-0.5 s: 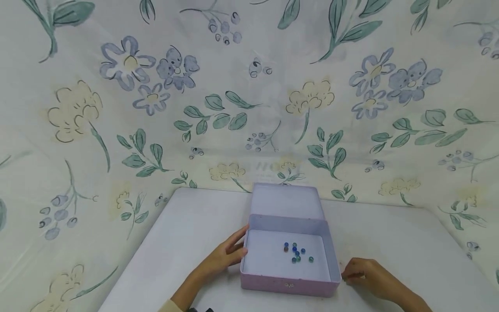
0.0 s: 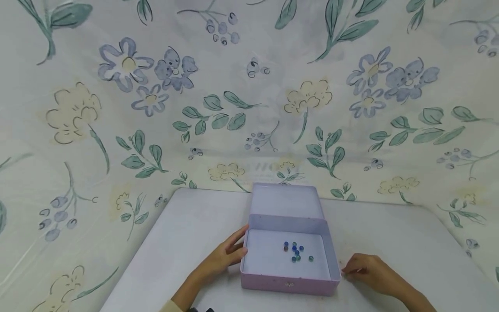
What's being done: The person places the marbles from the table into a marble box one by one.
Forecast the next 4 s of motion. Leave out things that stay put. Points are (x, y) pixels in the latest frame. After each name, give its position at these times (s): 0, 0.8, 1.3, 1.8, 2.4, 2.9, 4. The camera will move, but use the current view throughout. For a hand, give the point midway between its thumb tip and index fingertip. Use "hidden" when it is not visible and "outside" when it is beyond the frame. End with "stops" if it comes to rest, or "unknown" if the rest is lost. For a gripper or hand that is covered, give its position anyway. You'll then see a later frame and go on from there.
small yellow-green marble: (344, 274) (346, 251) (326, 239) (303, 229) (285, 232) (284, 234) hidden
right hand: (332, 273) (332, 252) (314, 240) (290, 230) (272, 232) (272, 235) (274, 241)

